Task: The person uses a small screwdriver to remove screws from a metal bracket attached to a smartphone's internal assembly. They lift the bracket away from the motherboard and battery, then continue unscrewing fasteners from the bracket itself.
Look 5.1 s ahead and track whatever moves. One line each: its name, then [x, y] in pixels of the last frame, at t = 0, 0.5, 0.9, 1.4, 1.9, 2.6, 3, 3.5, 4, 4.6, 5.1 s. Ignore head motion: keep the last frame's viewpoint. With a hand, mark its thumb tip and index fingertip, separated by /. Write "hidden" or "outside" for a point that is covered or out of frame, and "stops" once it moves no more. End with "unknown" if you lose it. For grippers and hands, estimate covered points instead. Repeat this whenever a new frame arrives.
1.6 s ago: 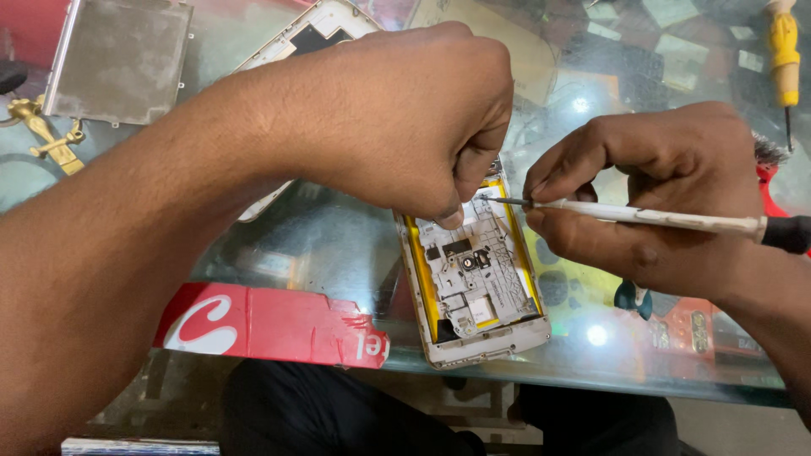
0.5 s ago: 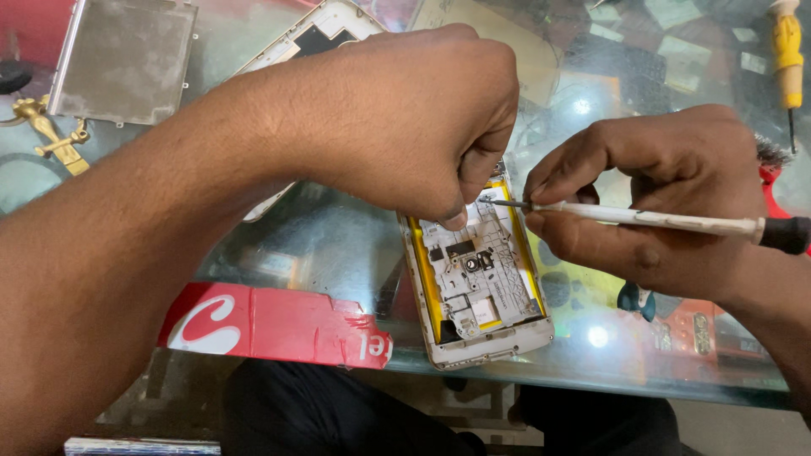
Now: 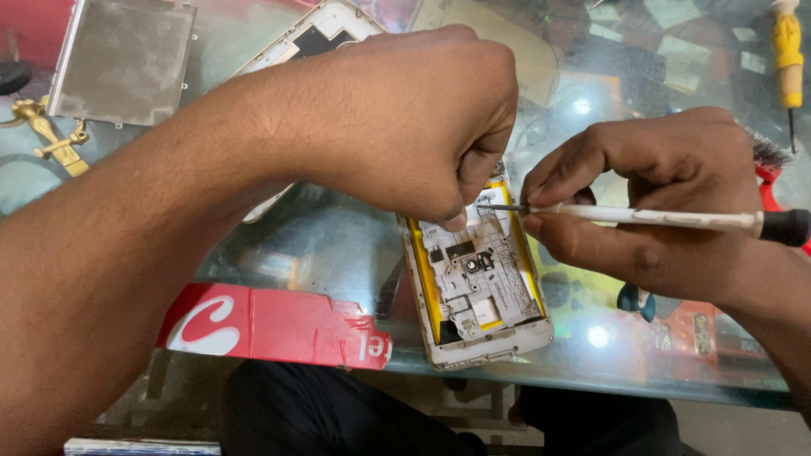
left hand: [434, 176]/[432, 172] [434, 187]/[435, 176] [437, 185]/[438, 174] [437, 193]/[440, 178] [433, 182]/[433, 174] [435, 184]/[436, 174] [442, 186]/[440, 174] [440, 189]/[441, 179] [437, 177]/[438, 173] [441, 175]/[446, 172] [438, 182]/[442, 173]

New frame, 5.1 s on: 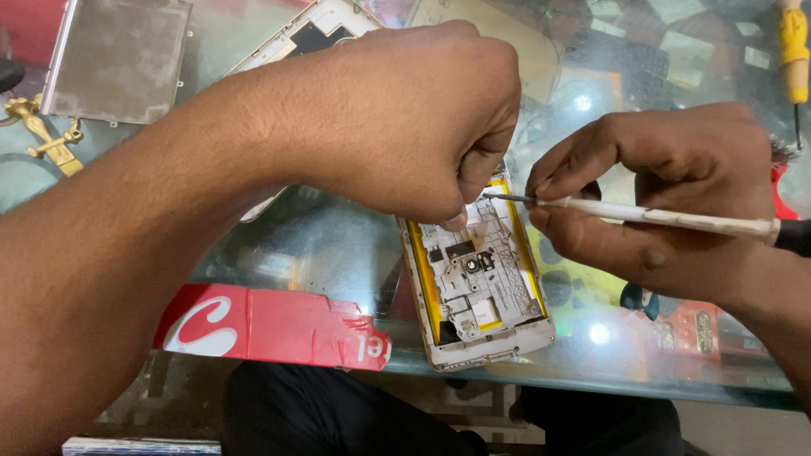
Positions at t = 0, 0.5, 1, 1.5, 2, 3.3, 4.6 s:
left hand: [438, 180]/[441, 171] [441, 178]/[443, 172] [440, 184]/[443, 176] [440, 184]/[443, 176] [438, 183]/[442, 175] [441, 182]/[444, 175] [443, 205]/[444, 179]
right hand: [550, 206]/[565, 199] [543, 217]/[560, 207] [541, 227]/[559, 211] [547, 214]/[562, 205] [545, 224]/[560, 209] [542, 217]/[560, 207] [545, 213]/[559, 205]

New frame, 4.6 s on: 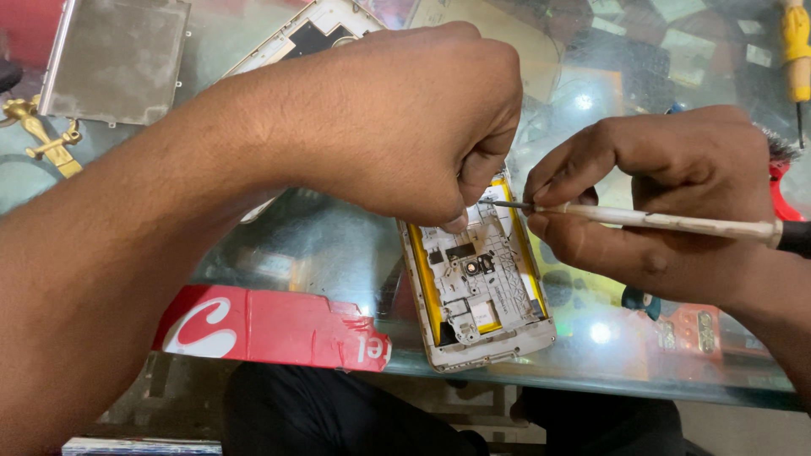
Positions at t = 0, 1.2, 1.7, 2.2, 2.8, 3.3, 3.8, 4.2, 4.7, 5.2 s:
left hand: [443, 205]/[444, 179] [439, 197]/[440, 178] [442, 192]/[444, 178] [446, 195]/[447, 176] [440, 191]/[440, 175] [439, 177]/[440, 174] [436, 188]/[437, 177] [441, 182]/[440, 175] stops

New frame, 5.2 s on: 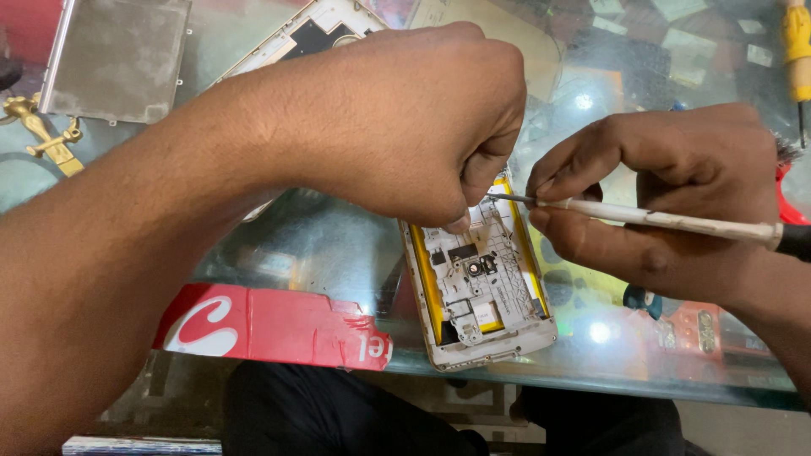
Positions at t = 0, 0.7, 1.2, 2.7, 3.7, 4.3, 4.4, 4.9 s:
white screwdriver with black cap: [660, 219] [677, 222] [687, 222] [687, 209] [678, 170] [691, 207] [678, 226] [664, 233]
silver metal bracket with camera lens: [482, 272] [477, 255] [477, 254] [477, 254] [477, 254] [477, 254] [476, 254] [490, 253]
left hand: [445, 178]/[444, 173] [458, 200]/[464, 160] [500, 188]/[501, 165] outside/[468, 52] unknown
right hand: [548, 210]/[567, 201] [563, 206]/[580, 193] [567, 194]/[587, 185] [577, 182]/[597, 151] [563, 145]/[598, 128] [592, 186]/[597, 169] [572, 202]/[582, 183] [555, 216]/[574, 199]

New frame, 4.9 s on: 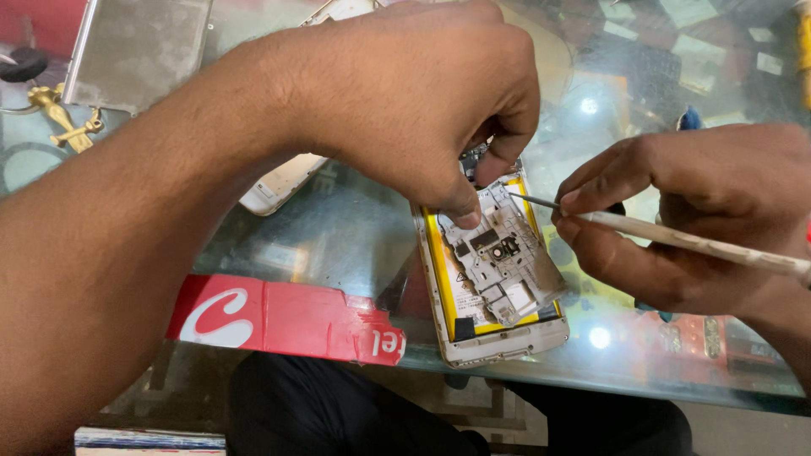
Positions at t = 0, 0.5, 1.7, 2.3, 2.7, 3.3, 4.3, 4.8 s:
white screwdriver with black cap: [674, 237] [668, 241] [630, 286] [630, 287] [626, 283] [632, 285] [638, 283] [639, 278]
left hand: [446, 213]/[468, 166] [452, 234]/[488, 160] [449, 229]/[473, 169] [443, 224]/[470, 171] stops
right hand: [566, 217]/[585, 201] [566, 219]/[585, 202] [534, 263]/[553, 232] [540, 264]/[560, 239] [543, 263]/[561, 238] [546, 267]/[572, 242] [540, 263]/[565, 231] [545, 262]/[562, 232]

